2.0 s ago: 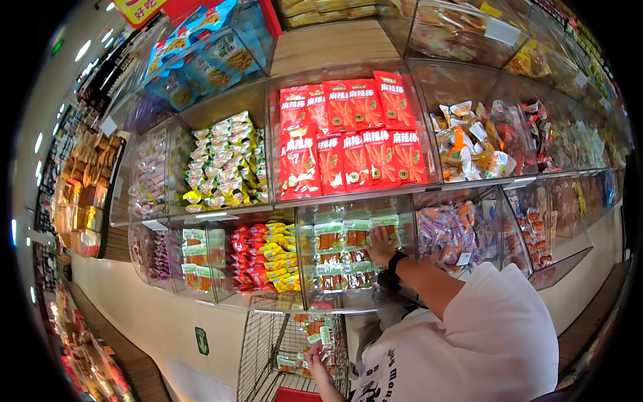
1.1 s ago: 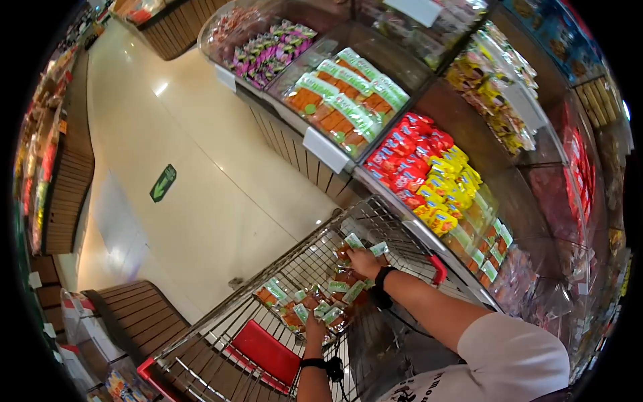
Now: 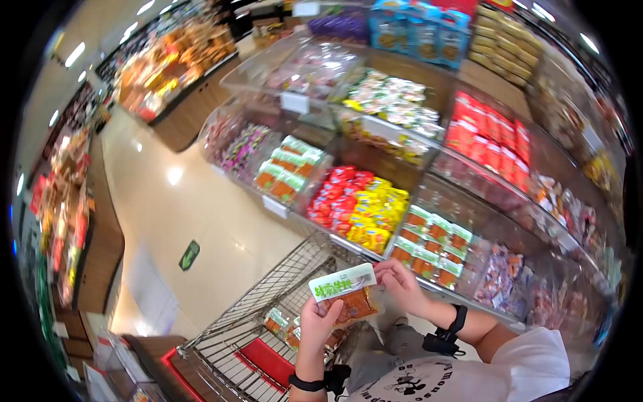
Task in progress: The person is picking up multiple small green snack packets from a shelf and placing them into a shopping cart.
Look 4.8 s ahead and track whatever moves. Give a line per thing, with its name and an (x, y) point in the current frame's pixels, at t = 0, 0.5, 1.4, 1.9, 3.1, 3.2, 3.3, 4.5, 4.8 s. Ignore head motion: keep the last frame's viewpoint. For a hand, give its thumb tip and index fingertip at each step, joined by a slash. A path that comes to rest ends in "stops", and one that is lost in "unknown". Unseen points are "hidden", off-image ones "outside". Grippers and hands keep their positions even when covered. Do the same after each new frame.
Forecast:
green and white snack packet: (345, 294) (508, 327) (453, 274) (418, 228) hidden hidden hidden hidden hidden
left hand: (338, 302)/(334, 292) (488, 336)/(488, 318) (436, 280)/(433, 272) (418, 250)/(419, 231) (366, 351)/(362, 340) (340, 374)/(333, 365) (312, 395)/(305, 389) outside/(292, 398) outside/(297, 399)
right hand: (383, 275)/(377, 275) (542, 309)/(533, 318) (461, 280)/(458, 275) (420, 233)/(421, 233) (428, 301)/(428, 296) (414, 316)/(412, 311) (399, 330)/(395, 325) (293, 335)/(293, 331) (290, 339)/(289, 338)

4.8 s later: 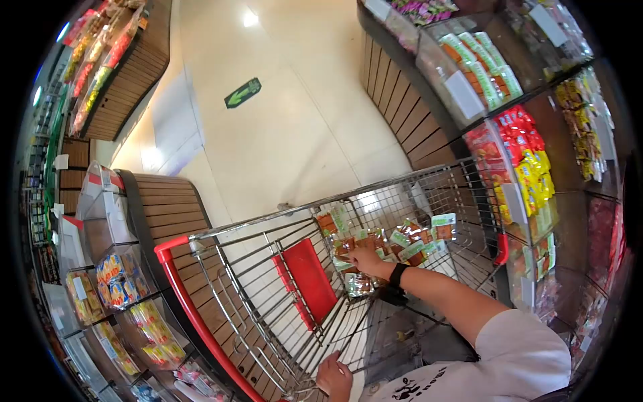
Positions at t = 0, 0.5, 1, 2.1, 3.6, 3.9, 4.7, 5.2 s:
green and white snack packet: (364, 245) (530, 371) hidden (543, 253) hidden hidden hidden hidden
green and white snack packet: hidden hidden hidden hidden hidden hidden (346, 253) (384, 334)
left hand: (340, 364)/(336, 356) (507, 382)/(510, 369) unknown
right hand: (355, 263)/(353, 261) (553, 367)/(554, 366) unknown

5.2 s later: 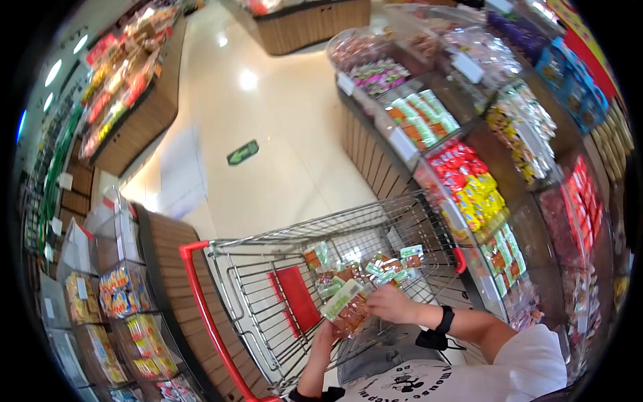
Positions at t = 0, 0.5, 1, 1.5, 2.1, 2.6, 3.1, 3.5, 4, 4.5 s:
green and white snack packet: (348, 307) (530, 361) (555, 352) (536, 288) (514, 274) (522, 275) hidden hidden hidden hidden
left hand: (336, 323)/(341, 317) (522, 370)/(524, 357) (549, 353)/(551, 341) (528, 283)/(526, 286) (498, 271)/(499, 275) (515, 273)/(514, 273) (480, 283)/(478, 277) (358, 356)/(354, 347) (323, 361)/(321, 351) (326, 333)/(324, 323)
right hand: (372, 314)/(367, 308) (553, 342)/(549, 341) (570, 344)/(568, 340) (543, 291)/(539, 287) (517, 276)/(522, 273) (517, 277)/(517, 275) (589, 337)/(598, 329) unknown

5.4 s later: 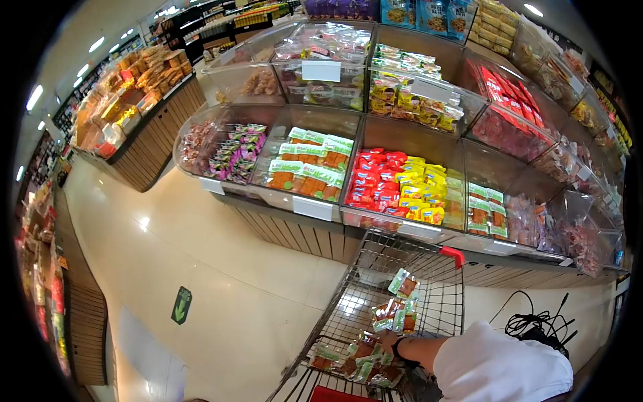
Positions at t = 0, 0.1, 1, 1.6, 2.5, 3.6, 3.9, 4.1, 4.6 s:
green and white snack packet: (378, 348) (376, 349) hidden hidden (525, 214) (467, 217) hidden hidden hidden

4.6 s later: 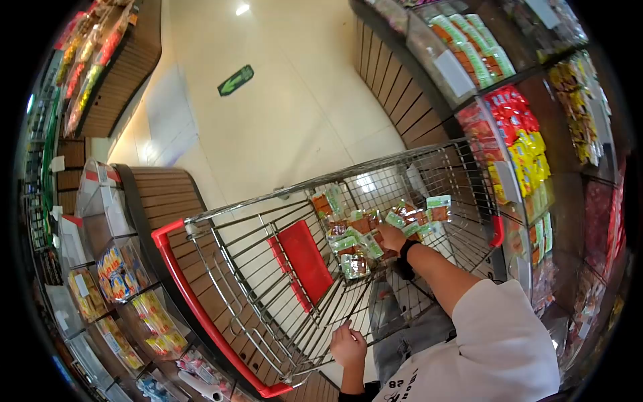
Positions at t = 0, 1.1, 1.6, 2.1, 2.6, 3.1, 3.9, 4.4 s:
green and white snack packet: (374, 243) outside outside (520, 343) (526, 246) (526, 246) hidden hidden
left hand: (351, 331)/(349, 324) outside outside (491, 357)/(496, 347) (547, 281)/(552, 272) (544, 267)/(551, 259) (346, 258)/(343, 250) (353, 262)/(343, 254)
right hand: (384, 238)/(376, 224) outside outside (528, 353)/(526, 344) (531, 248)/(526, 253) (530, 250)/(527, 261) (395, 225)/(394, 211) (370, 228)/(375, 216)

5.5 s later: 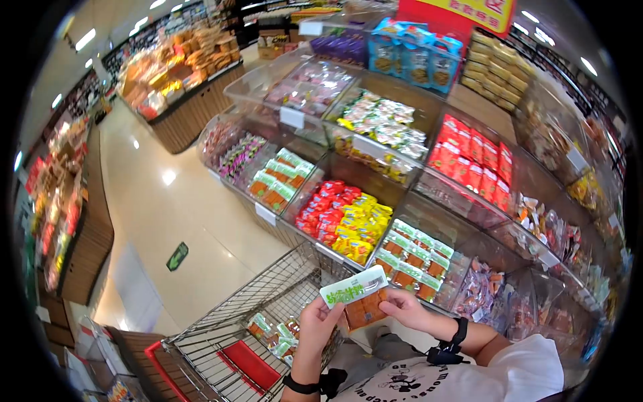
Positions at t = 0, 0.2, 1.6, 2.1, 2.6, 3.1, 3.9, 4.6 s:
green and white snack packet: (359, 298) (436, 319) (433, 282) (441, 279) (457, 293) (454, 297) hidden hidden
left hand: (340, 304)/(340, 295) (403, 323)/(400, 309) (425, 287)/(423, 285) (438, 293)/(435, 289) (423, 295)/(424, 289) (425, 303)/(427, 288) (333, 384)/(323, 373) outside/(274, 396)
right hand: (381, 308)/(375, 304) (445, 327)/(438, 326) (433, 281)/(433, 281) (427, 288)/(428, 288) (432, 314)/(436, 303) (426, 306)/(427, 296) (329, 396)/(324, 395) (312, 337)/(314, 334)

